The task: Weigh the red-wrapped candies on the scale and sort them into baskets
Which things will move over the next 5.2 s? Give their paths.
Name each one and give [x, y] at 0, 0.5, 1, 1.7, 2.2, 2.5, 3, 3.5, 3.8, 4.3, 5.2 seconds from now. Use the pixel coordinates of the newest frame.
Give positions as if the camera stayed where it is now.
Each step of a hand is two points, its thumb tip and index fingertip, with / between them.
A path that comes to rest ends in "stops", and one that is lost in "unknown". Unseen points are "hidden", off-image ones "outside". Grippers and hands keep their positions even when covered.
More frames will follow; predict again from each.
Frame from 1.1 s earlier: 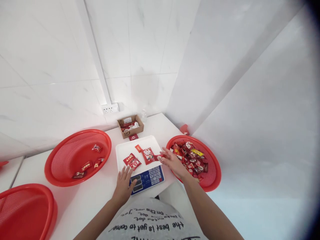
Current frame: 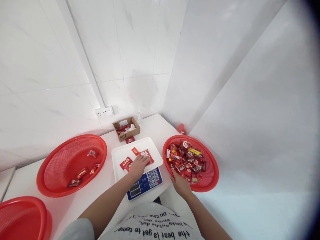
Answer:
large red packet with white picture: [147, 157] [146, 157] [148, 159] [147, 161] [147, 161] [148, 159] [142, 163] [145, 163] stops
red candy with gold lettering: [126, 163] [126, 160] [130, 155] [133, 150] [133, 150] [133, 150] [133, 150] [133, 149] [133, 148] [131, 147] [130, 153]
small orange candy: [135, 151] [135, 150] [138, 150] [143, 148] stops
left hand: [144, 163]/[150, 160] [143, 165]/[138, 154] [149, 159]/[145, 149] [142, 175]/[140, 161] [142, 188]/[141, 175] [151, 178]/[151, 166] [142, 177]/[143, 167] [145, 165]/[144, 154] [143, 165]/[143, 154] [143, 165]/[140, 151] [140, 166]/[137, 155]
right hand: [171, 176]/[171, 169] [172, 176]/[172, 169] [171, 176]/[171, 169] [175, 172]/[175, 168] [174, 172]/[173, 172] [174, 174]/[173, 171] [174, 173]/[172, 172] [175, 173]/[172, 172] [175, 173]/[171, 172] [176, 173]/[171, 172] [150, 155]/[144, 151]

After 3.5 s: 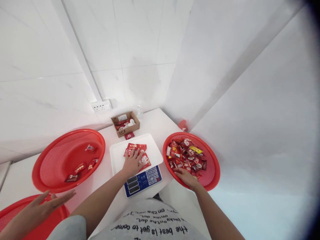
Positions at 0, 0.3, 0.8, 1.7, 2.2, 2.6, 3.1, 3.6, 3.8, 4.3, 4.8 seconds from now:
large red packet with white picture: [144, 161] [143, 161] [142, 162] [144, 162] [144, 162] [143, 163] [144, 162] [144, 158] [144, 157] [144, 154] [143, 152]
red candy with gold lettering: [132, 146] [132, 146] [130, 144] [129, 150] [130, 149] [130, 150] [129, 149] [128, 149] [128, 150] [127, 152] [126, 145]
small orange candy: [143, 147] [143, 147] [143, 147] [142, 145] [142, 145] [142, 145] [143, 145] [147, 146] [152, 146] stops
left hand: [144, 163]/[144, 152] [142, 163]/[142, 152] [142, 162]/[140, 148] [140, 163]/[136, 152] [141, 163]/[138, 151] [140, 163]/[137, 152] [143, 164]/[140, 152] [142, 160]/[139, 149] [144, 162]/[141, 150] [148, 156]/[147, 147] [144, 149]/[144, 142]
right hand: [175, 172]/[172, 170] [175, 171]/[171, 170] [176, 172]/[171, 170] [149, 153]/[143, 148] [145, 153]/[142, 147] [143, 152]/[140, 148] [146, 152]/[142, 151] [151, 153]/[147, 146] [160, 157]/[157, 151] [176, 172]/[173, 168] [177, 172]/[173, 168]

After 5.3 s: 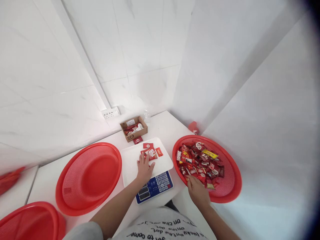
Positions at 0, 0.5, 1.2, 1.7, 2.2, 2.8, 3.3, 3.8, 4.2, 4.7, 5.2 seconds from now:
large red packet with white picture: [151, 154] [157, 159] [159, 160] [152, 163] [151, 163] [151, 163] [153, 162] [151, 157] [149, 154] [146, 151] [144, 152]
red candy with large white logo: hidden hidden hidden hidden hidden [137, 170] [141, 170] [145, 170] [148, 170] [150, 157] [150, 157]
red candy with gold lettering: hidden hidden [137, 155] [137, 155] [137, 155] [137, 155] [137, 155] [137, 155] [137, 155] [137, 155] [154, 163]
small red candy with round emblem: [148, 145] [148, 145] [148, 145] [141, 145] [146, 169] stops
left hand: [152, 162]/[148, 154] [158, 173]/[158, 160] [162, 160]/[162, 151] [155, 157]/[151, 149] [145, 161]/[142, 152] [143, 169]/[143, 165] [153, 168]/[157, 157] [153, 157]/[149, 147] [151, 166]/[151, 155] [152, 166]/[152, 153] [157, 162]/[154, 152]

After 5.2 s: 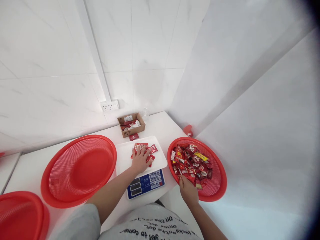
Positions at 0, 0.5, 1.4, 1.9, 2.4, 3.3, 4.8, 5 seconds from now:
red candy with gold lettering: [150, 159] [101, 172] stops
small orange candy: hidden [138, 159] [134, 161] [123, 155] [107, 166] hidden hidden hidden
small red candy with round emblem: [141, 165] [141, 165] [141, 165] [141, 165] [142, 166] hidden [106, 165] [106, 165]
left hand: [153, 159]/[150, 149] [136, 156]/[138, 153] [132, 165]/[135, 160] [123, 158]/[123, 158] [137, 168]/[139, 162] [109, 162]/[108, 156] [125, 164]/[125, 158] [140, 153]/[141, 148]
right hand: [181, 178]/[178, 176] [181, 178]/[178, 176] [181, 178]/[178, 176] [181, 179]/[178, 176] [181, 179]/[178, 176] [181, 179]/[178, 176] [179, 175]/[176, 171] [173, 168]/[169, 164]

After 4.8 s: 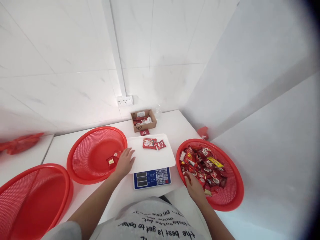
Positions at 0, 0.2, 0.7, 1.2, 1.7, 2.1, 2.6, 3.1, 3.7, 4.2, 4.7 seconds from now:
large red packet with white picture: [149, 143] [151, 143] [148, 155] [140, 160] [147, 168] [116, 145] [114, 148] stops
red candy with large white logo: [161, 145] [161, 145] [157, 147] [158, 154] [155, 166] [115, 153] [100, 147] stops
dark red candy with white logo: hidden hidden hidden hidden hidden hidden hidden [187, 169] [168, 159] [148, 160] [146, 153]
small orange candy: hidden hidden hidden hidden hidden hidden hidden hidden hidden [160, 161] [151, 149]
left hand: [134, 156]/[135, 151] [149, 148]/[150, 143] [147, 157]/[146, 152] [143, 157]/[140, 155] [154, 162]/[154, 163] [115, 146]/[118, 144] [142, 159]/[142, 157] [146, 165]/[146, 163] [161, 163]/[160, 160] [149, 160]/[148, 160] [146, 159]/[141, 156]
right hand: [186, 176]/[184, 171] [181, 168]/[177, 163] [162, 150]/[155, 144] [158, 155]/[156, 150] [154, 169]/[151, 159] [181, 164]/[181, 157] [182, 174]/[186, 166] [185, 172]/[183, 167] [172, 166]/[170, 159] [160, 166]/[160, 160] [158, 162]/[159, 153]

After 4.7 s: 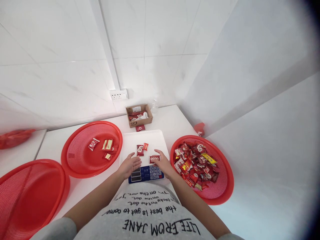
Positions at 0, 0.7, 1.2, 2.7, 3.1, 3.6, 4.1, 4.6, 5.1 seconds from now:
dark red candy with white lettering: [154, 159] [148, 154] [148, 154] hidden hidden hidden [145, 151] stops
large dark red packet with gold characters: hidden hidden hidden [144, 147] [148, 147] [155, 146] [153, 146] stops
left hand: [140, 155]/[135, 153] [138, 165]/[137, 163] [140, 167]/[139, 165] [141, 160]/[143, 154] [149, 154]/[150, 145] [153, 152]/[156, 143] [148, 155]/[147, 142] [142, 155]/[140, 144] [99, 137]/[92, 133]
right hand: [152, 159]/[154, 150] [177, 157]/[179, 149] [177, 168]/[180, 159] [169, 161]/[168, 154] [168, 166]/[166, 158] stops

